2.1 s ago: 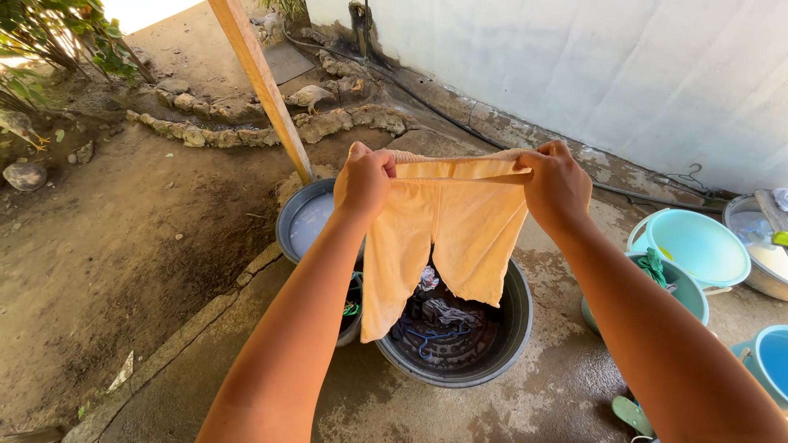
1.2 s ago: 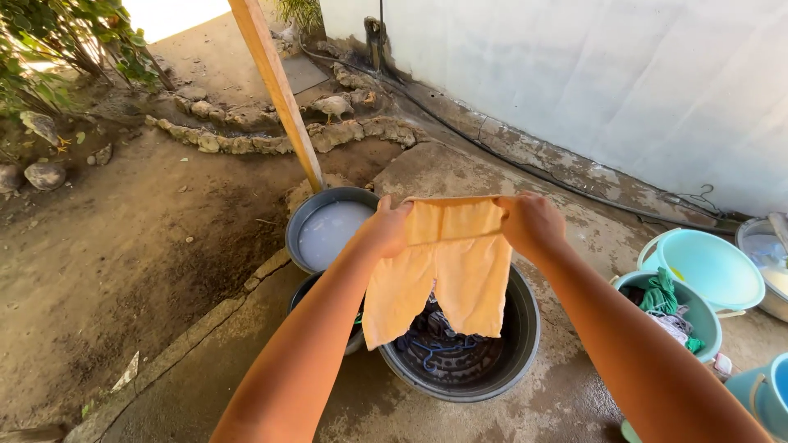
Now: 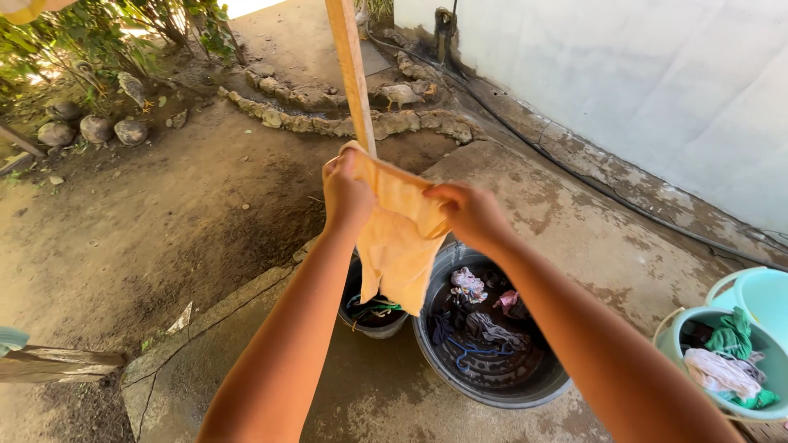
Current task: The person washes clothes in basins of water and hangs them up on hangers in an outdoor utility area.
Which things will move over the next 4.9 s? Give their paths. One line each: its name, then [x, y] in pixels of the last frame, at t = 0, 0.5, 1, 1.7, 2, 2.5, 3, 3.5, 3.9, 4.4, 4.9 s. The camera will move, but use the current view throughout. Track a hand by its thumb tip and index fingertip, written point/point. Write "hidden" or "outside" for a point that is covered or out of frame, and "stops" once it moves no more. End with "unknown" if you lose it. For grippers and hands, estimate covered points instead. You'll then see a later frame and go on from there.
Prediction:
peach shorts: [396, 234] [350, 252] [318, 265] [294, 297] [292, 303] [283, 301] [277, 313] [274, 330] stops
left hand: [357, 180]/[355, 146] [312, 200]/[306, 167] [282, 225]/[273, 190] [244, 272]/[226, 243] [246, 284]/[226, 258] [241, 286]/[228, 256] [236, 297]/[219, 274] [240, 322]/[211, 299] [241, 324]/[217, 300] stops
right hand: [446, 205]/[431, 193] [387, 227]/[371, 209] [365, 234]/[347, 224] [372, 245]/[358, 243] [386, 238]/[373, 235] [393, 257]/[384, 255] [401, 283]/[393, 281] [414, 285]/[406, 284] [414, 306]/[405, 302] [416, 318]/[405, 314] [418, 306]/[403, 305]

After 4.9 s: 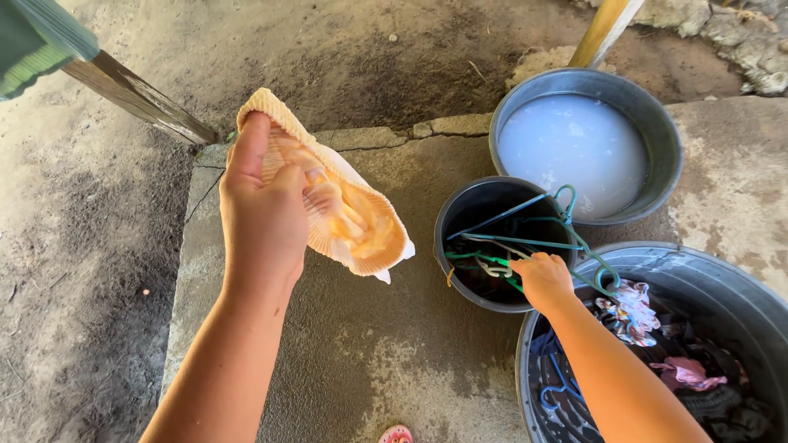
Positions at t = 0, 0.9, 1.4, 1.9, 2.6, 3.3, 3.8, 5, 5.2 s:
peach shorts: [342, 199] [370, 191] [384, 209] [375, 221] [396, 216] [387, 187] [416, 206] [459, 220] [480, 187]
bright green plastic hanger: [497, 268] [537, 233] [577, 194] [748, 95] outside outside [596, 60] hidden hidden
left hand: [296, 164]/[282, 104] [311, 113]/[297, 55] [333, 147]/[307, 65] [347, 128]/[332, 83] [404, 130]/[362, 94] [357, 103]/[375, 67] [446, 50]/[399, 26] unknown
right hand: [531, 277]/[511, 262] [590, 232]/[564, 215] [652, 177]/[631, 163] outside outside [743, 114]/[693, 120] [587, 122]/[597, 149] [554, 196]/[531, 129] [613, 195]/[562, 139]

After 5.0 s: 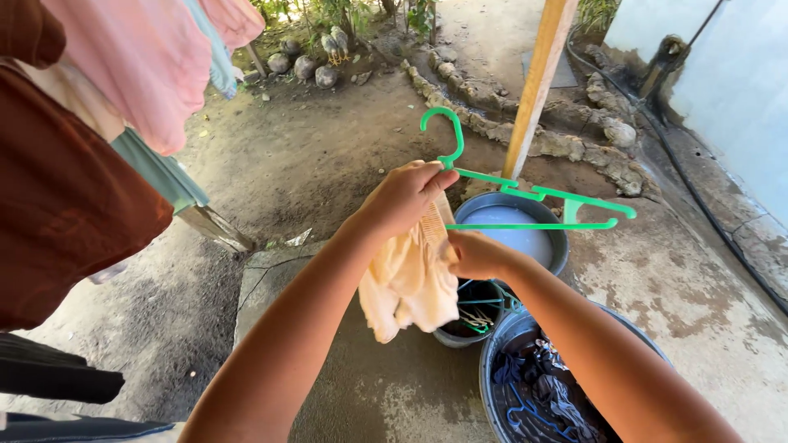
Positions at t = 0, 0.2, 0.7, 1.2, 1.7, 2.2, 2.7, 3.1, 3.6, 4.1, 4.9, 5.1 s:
peach shorts: [409, 273] [420, 262] [421, 256] [420, 259] [442, 275] [454, 257] [484, 272] [457, 264] [497, 267] [503, 269] [511, 251] [509, 252]
bright green plastic hanger: [480, 191] [455, 192] [417, 216] [414, 220] [419, 217] [466, 198] [482, 197] [474, 219] [503, 190] [490, 186] [500, 170] [507, 168]
left hand: [453, 176]/[439, 183] [431, 185]/[419, 194] [401, 219]/[390, 219] [401, 225]/[388, 220] [413, 225]/[404, 227] [440, 210]/[429, 179] [379, 206]/[380, 204] [371, 190]/[371, 190] [428, 205]/[423, 162] [454, 196]/[446, 189] [449, 184]/[448, 179] [455, 180]/[453, 174]
right hand: [454, 264]/[442, 236] [489, 262]/[463, 238] [534, 258]/[507, 229] [514, 247]/[493, 224] [465, 236]/[453, 210] [463, 213]/[470, 212] [486, 200]/[484, 193] [479, 224]/[477, 219] [509, 197]/[499, 195] [557, 195]/[544, 204] [642, 190]/[641, 202] [640, 198]/[639, 207]

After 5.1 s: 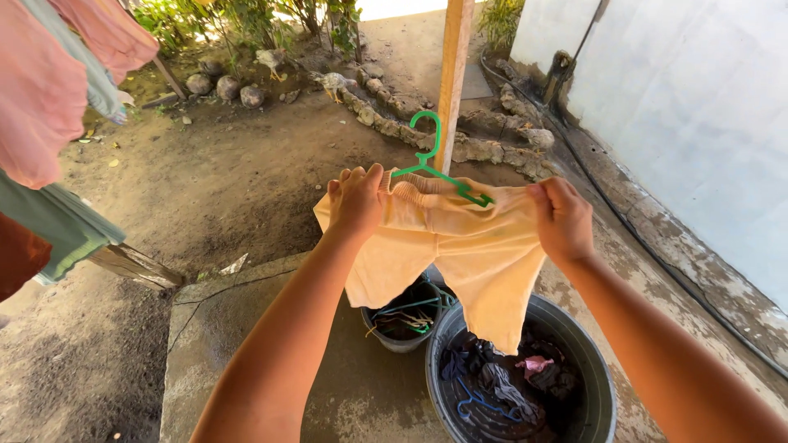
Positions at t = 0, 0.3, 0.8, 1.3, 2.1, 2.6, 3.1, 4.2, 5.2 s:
peach shorts: [437, 246] [447, 253] [468, 254] [497, 277] [565, 290] [582, 291] [611, 295] outside outside
bright green plastic hanger: [427, 170] [444, 176] [469, 170] [524, 202] [597, 218] [637, 215] [681, 227] outside hidden
left hand: [382, 185]/[380, 180] [399, 186]/[394, 184] [424, 176]/[420, 176] [471, 215]/[473, 202] [552, 213]/[544, 205] [593, 205]/[576, 198] [629, 212]/[618, 203] outside outside
right hand: [537, 185]/[539, 193] [517, 194]/[525, 184] [524, 194]/[525, 193] [529, 220]/[536, 221] [604, 239]/[604, 239] [712, 303]/[710, 301] [754, 320]/[766, 306] outside unknown

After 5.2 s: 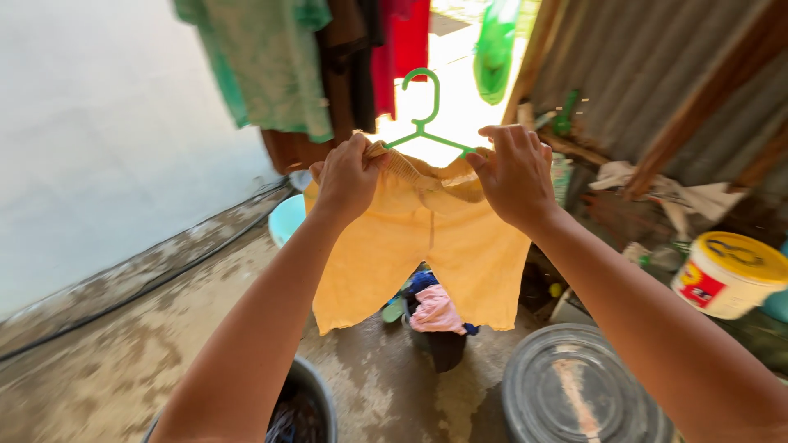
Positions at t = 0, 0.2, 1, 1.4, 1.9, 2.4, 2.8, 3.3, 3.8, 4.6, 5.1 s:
peach shorts: [425, 234] [465, 228] [620, 209] [675, 218] [702, 212] outside outside outside outside outside outside
bright green plastic hanger: [421, 133] [466, 124] [618, 103] [656, 100] [744, 78] outside outside outside outside outside outside
left hand: [388, 157]/[370, 157] [426, 146]/[409, 149] [564, 129]/[549, 124] [561, 142]/[553, 129] [639, 116]/[631, 102] [710, 68]/[689, 20] outside outside outside outside outside
right hand: [472, 156]/[482, 133] [512, 157]/[523, 132] [653, 131]/[672, 126] [709, 121]/[721, 122] [785, 108]/outside outside outside outside outside outside outside

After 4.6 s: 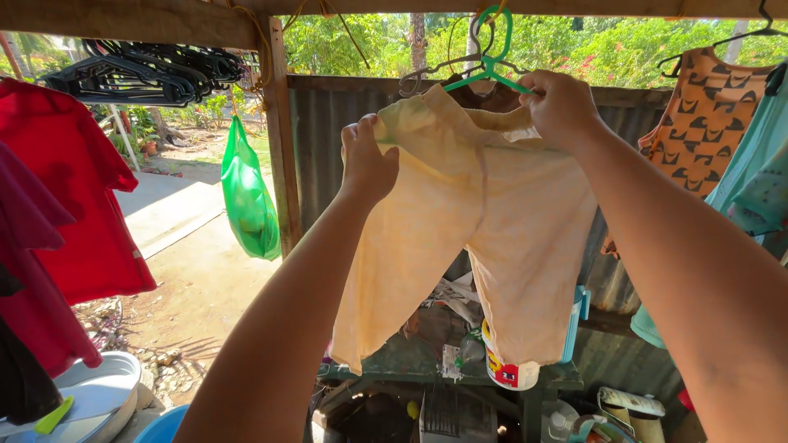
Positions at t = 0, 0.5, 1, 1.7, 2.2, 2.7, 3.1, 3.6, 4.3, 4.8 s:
peach shorts: [474, 221] [462, 241] [464, 261] [452, 288] [452, 288] [452, 288] [452, 288] [452, 288] hidden hidden
bright green plastic hanger: [489, 71] [482, 80] [471, 96] [471, 96] hidden hidden hidden hidden hidden hidden
left hand: [395, 151]/[372, 113] [385, 167]/[356, 119] [391, 215]/[368, 161] [343, 258]/[316, 203] [263, 308]/[222, 248] [183, 389]/[124, 337] outside outside unknown
right hand: [524, 98]/[523, 86] [521, 104]/[516, 93] [501, 153]/[510, 105] [433, 233]/[428, 185] [367, 273]/[357, 222] [289, 329]/[271, 279] [188, 415]/[162, 362] outside outside unknown

